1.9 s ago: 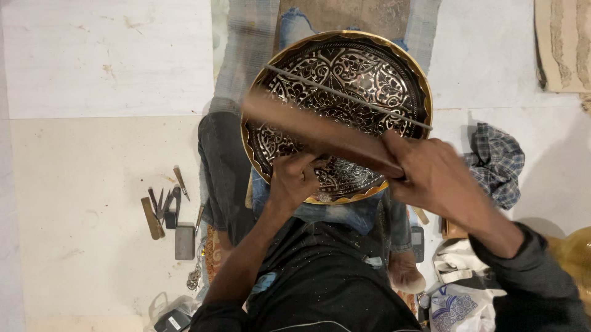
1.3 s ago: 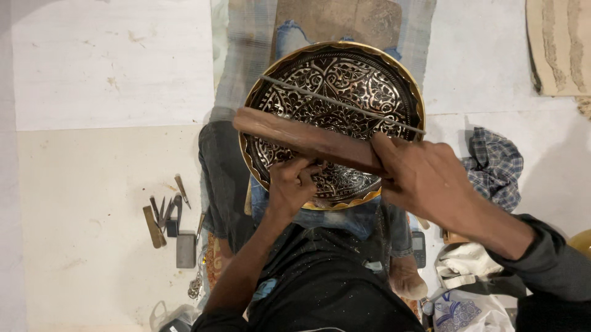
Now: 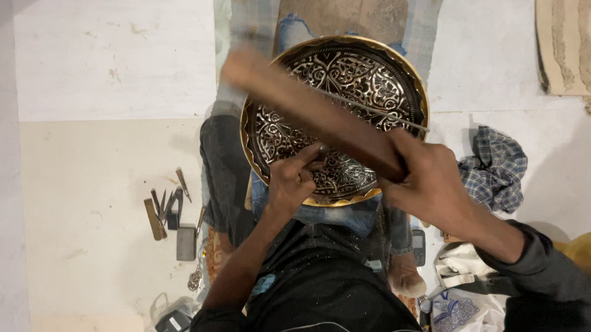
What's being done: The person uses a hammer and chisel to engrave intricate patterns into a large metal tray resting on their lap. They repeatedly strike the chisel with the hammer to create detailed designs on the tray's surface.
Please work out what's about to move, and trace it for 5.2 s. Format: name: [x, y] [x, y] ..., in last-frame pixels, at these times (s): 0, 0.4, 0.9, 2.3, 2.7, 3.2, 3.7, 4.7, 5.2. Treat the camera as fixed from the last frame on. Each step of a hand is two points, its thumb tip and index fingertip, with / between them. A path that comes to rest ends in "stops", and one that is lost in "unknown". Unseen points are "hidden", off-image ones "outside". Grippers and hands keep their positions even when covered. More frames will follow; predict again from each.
wooden mallet stick: [314, 115] [326, 94] [314, 129] [309, 141] [356, 119] [374, 100] [317, 130] [328, 127] [347, 111]
small metal chisel: [321, 152] [323, 152] [318, 156] [314, 164] [329, 151] [330, 153] [318, 157] [326, 157] [332, 156]
left hand: [303, 168]/[318, 144] [303, 166]/[317, 145] [304, 161]/[318, 144] [306, 160]/[323, 149] [312, 167]/[329, 139] [315, 172]/[329, 143] [305, 160]/[319, 142] [306, 165]/[324, 143] [307, 166]/[330, 145]
right hand: [386, 179]/[389, 154] [381, 175]/[393, 153] [397, 173]/[393, 162] [390, 181]/[387, 168] [361, 194]/[371, 177] [371, 182]/[379, 159] [388, 187]/[390, 164] [388, 186]/[395, 160] [388, 189]/[401, 165]

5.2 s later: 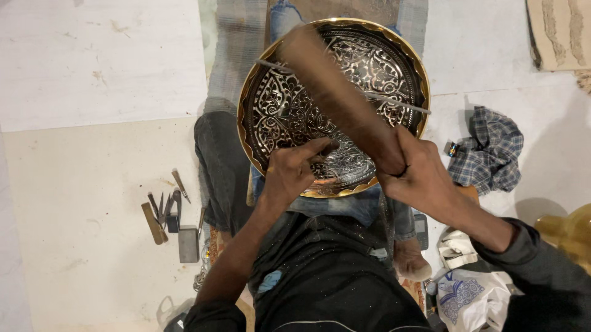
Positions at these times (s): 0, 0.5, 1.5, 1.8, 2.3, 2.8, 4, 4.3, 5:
wooden mallet stick: [344, 100] [333, 129] [363, 85] [332, 114] [460, 196] [483, 213] [387, 147] [400, 163] [355, 191]
small metal chisel: [331, 147] [325, 152] [330, 146] [322, 143] [214, 167] [204, 168] [333, 146] [338, 149] [318, 134]
left hand: [306, 159]/[327, 136] [307, 162]/[327, 141] [308, 158]/[327, 135] [306, 156]/[320, 132] [232, 170]/[214, 156] [222, 170]/[207, 158] [313, 150]/[338, 138] [309, 150]/[338, 136] [322, 147]/[326, 127]
right hand: [389, 175]/[401, 150] [391, 183]/[398, 158] [385, 161]/[391, 139] [387, 175]/[386, 157] [380, 212]/[392, 206] [380, 202]/[398, 195] [421, 176]/[425, 166] [419, 189]/[429, 181] [344, 253]/[322, 212]

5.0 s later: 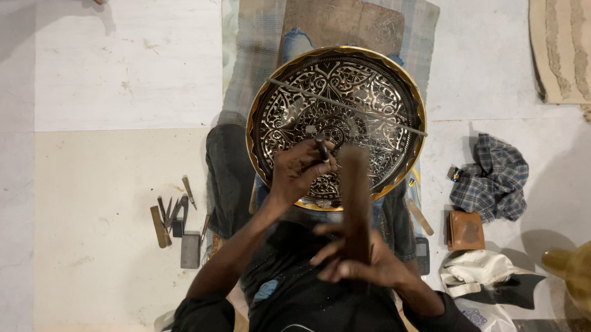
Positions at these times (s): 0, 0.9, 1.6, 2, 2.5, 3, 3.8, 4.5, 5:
wooden mallet stick: [356, 207] [440, 177] [482, 180] [394, 178] [393, 194] [479, 205] [398, 192] [458, 229] [464, 246]
small metal chisel: [323, 150] [340, 164] [341, 165] [337, 157] [349, 173] [349, 174] [351, 175] stops
left hand: [326, 164]/[331, 145] [318, 165]/[345, 153] [323, 166]/[347, 155] [317, 155]/[343, 148] [322, 168]/[356, 165] [323, 168]/[357, 166] [321, 170]/[361, 169] stops
right hand: [341, 269]/[322, 227] [423, 206]/[425, 196] [421, 188]/[431, 189] [421, 216]/[429, 205] [387, 225]/[392, 220] [417, 201]/[429, 202] [404, 225]/[411, 217] [411, 211]/[414, 216] [416, 215]/[423, 221]

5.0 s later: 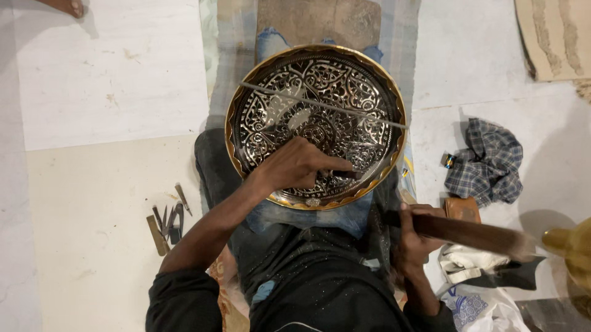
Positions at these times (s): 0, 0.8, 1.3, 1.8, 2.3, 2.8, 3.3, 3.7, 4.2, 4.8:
wooden mallet stick: [460, 232] [418, 186] [388, 168] [373, 159] [350, 141] [363, 137] [358, 149] [388, 145] [366, 155] [442, 186]
small metal chisel: [344, 173] [336, 164] [339, 166] [333, 161] [336, 162] [338, 161] [338, 162] [341, 166] [341, 168] [334, 171]
left hand: [311, 171]/[351, 167] [309, 163]/[341, 157] [315, 166]/[343, 157] [310, 164]/[336, 153] [313, 165]/[341, 151] [316, 166]/[341, 153] [314, 165]/[342, 156] [311, 167]/[344, 156] [313, 167]/[347, 157] [323, 179]/[338, 157]
right hand: [411, 205]/[419, 210] [374, 220]/[385, 214] [404, 225]/[408, 205] [371, 218]/[381, 198] [396, 198]/[399, 177] [394, 201]/[402, 180] [386, 211]/[395, 184] [384, 205]/[395, 185] [387, 220]/[395, 203] [375, 226]/[381, 222]

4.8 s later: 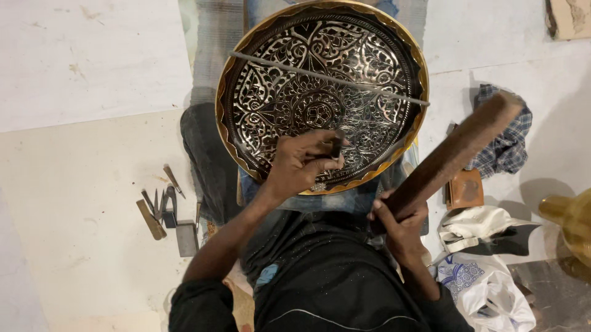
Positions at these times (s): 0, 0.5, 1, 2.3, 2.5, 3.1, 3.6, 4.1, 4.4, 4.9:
wooden mallet stick: [448, 160] [413, 171] [479, 188] [402, 181] [402, 184] [397, 182] [411, 180] [434, 189] [473, 198] [472, 205]
small metal chisel: [336, 148] [351, 169] [359, 170] [354, 169] stops
left hand: [324, 156]/[341, 134] [329, 169]/[358, 159] [332, 169]/[365, 159] [329, 168]/[362, 161] [326, 166]/[363, 163] [325, 163]/[362, 160] [326, 165]/[361, 158] [321, 161]/[364, 158] [328, 162]/[364, 156] [322, 161]/[363, 156]
right hand: [377, 202]/[383, 197] [386, 197]/[395, 190] [415, 195]/[420, 196] [412, 205]/[418, 198] [412, 213]/[419, 203] [390, 211]/[399, 203] [422, 197]/[428, 192] [414, 198]/[419, 200] [418, 191]/[428, 193] [418, 192]/[426, 192]

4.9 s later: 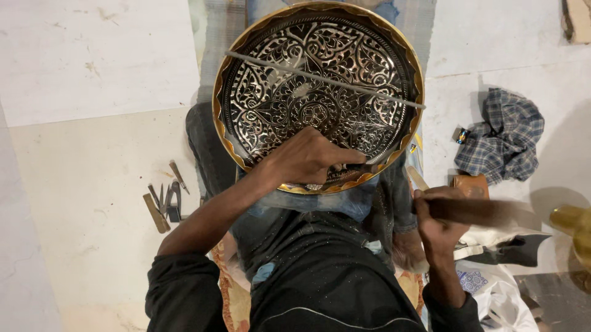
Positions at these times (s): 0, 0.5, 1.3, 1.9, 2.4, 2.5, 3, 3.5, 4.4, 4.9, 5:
wooden mallet stick: [476, 212] [408, 185] [412, 183] [475, 222] [463, 221] [405, 181] [399, 188] [413, 177] [419, 133] [401, 143] [383, 138]
small metal chisel: [356, 167] [356, 165] [355, 165] [356, 166] [356, 166] [355, 166] [355, 158] [349, 147] [351, 157] stops
left hand: [324, 162]/[365, 158] [328, 160]/[366, 157] [326, 156]/[363, 158] [344, 165]/[363, 158] [340, 165]/[363, 160] [338, 162]/[362, 160] [328, 150]/[362, 149] [336, 152]/[356, 135] [326, 155]/[358, 144] [328, 160]/[354, 150] [326, 157]/[355, 148]
right hand: [420, 196]/[429, 197] [416, 210]/[420, 200] [416, 201]/[421, 198] [421, 193]/[433, 198] [415, 191]/[423, 194] [406, 209]/[414, 198] [401, 213]/[409, 209] [368, 210]/[382, 200] [415, 196]/[419, 179] [414, 194]/[414, 176] [408, 196]/[414, 178]

